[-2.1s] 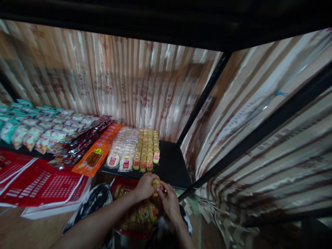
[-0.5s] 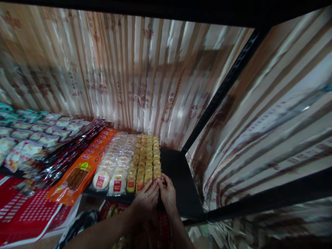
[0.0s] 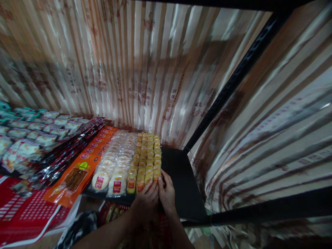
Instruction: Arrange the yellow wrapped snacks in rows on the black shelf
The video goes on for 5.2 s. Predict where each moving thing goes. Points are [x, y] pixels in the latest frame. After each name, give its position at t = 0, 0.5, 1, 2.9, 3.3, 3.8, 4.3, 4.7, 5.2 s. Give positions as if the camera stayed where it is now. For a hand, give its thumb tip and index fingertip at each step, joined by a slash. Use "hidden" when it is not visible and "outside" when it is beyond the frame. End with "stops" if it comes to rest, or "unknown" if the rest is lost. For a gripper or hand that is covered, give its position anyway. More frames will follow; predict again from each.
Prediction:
left hand: [160, 205]/[164, 190] [161, 202]/[163, 188] [162, 202]/[166, 189] [161, 200]/[162, 185] [161, 200]/[162, 185] [161, 200]/[161, 186] [162, 198]/[161, 185] [161, 200]/[162, 186] [157, 243]/[162, 224]
right hand: [161, 178]/[161, 171] [159, 177]/[160, 171] [158, 164]/[160, 157] unknown

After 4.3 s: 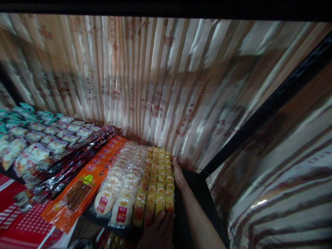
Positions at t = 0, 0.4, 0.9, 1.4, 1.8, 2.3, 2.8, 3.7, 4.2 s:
left hand: [175, 242]/[174, 221] [175, 247]/[175, 223] outside outside outside outside outside outside unknown
right hand: [175, 158]/[169, 154] [193, 190]/[185, 181] outside outside outside outside outside outside outside

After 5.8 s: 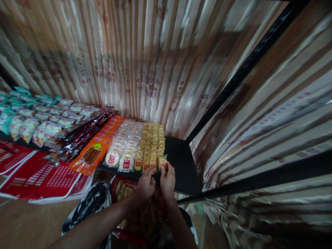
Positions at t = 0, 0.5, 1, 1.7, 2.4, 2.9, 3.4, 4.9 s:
left hand: [151, 180]/[157, 170] [150, 180]/[157, 171] [154, 179]/[161, 169] [149, 191]/[156, 190] [126, 205]/[131, 198] [146, 208]/[148, 208] unknown
right hand: [164, 166]/[165, 161] [162, 167]/[163, 164] [162, 168]/[163, 167] [165, 175]/[168, 171] [137, 210]/[133, 205] [153, 207]/[151, 199] [152, 206]/[150, 201] [159, 203]/[159, 196]

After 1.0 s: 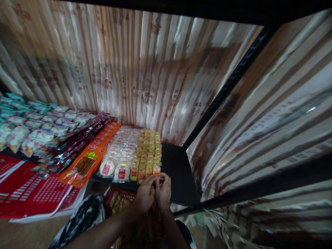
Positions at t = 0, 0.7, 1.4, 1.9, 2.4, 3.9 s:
left hand: [150, 189]/[157, 178] [145, 202]/[152, 202] [120, 220]/[125, 211] [142, 223]/[144, 222] unknown
right hand: [158, 177]/[159, 176] [161, 184]/[164, 180] [132, 225]/[128, 219] [149, 220]/[147, 212] [149, 219]/[146, 214] [156, 216]/[156, 208]

